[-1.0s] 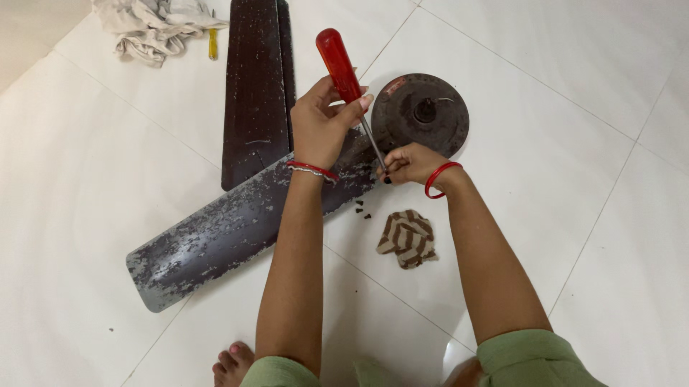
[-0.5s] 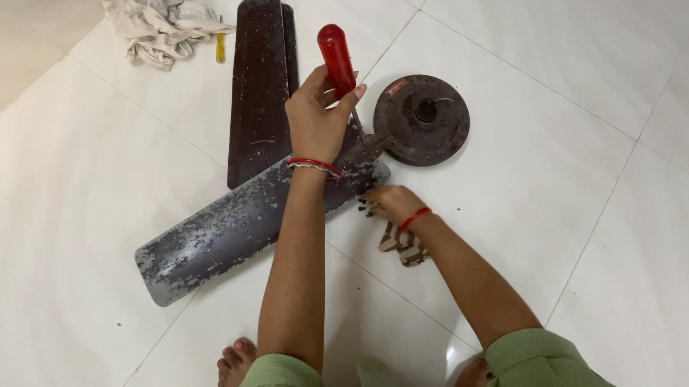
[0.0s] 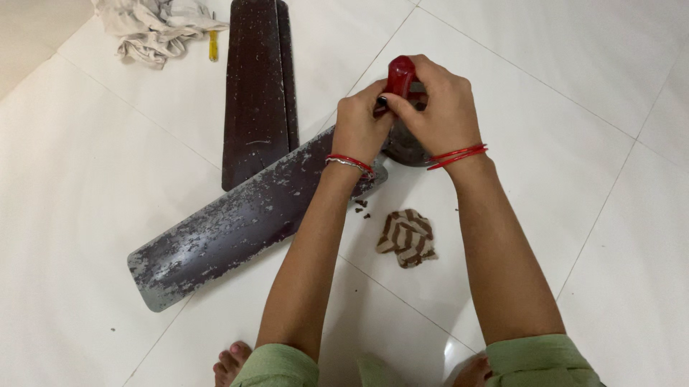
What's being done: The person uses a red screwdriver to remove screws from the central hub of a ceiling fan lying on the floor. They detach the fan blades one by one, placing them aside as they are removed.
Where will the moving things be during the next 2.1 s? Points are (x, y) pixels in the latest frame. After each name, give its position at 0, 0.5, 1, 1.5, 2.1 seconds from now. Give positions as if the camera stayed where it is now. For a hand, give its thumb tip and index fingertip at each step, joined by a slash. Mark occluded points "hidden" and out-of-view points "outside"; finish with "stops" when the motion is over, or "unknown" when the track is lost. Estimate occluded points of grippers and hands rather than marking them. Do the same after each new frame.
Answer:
right hand: (387, 96)/(401, 69) (398, 90)/(409, 66) (394, 87)/(415, 70) (390, 86)/(419, 75) (392, 93)/(409, 66)

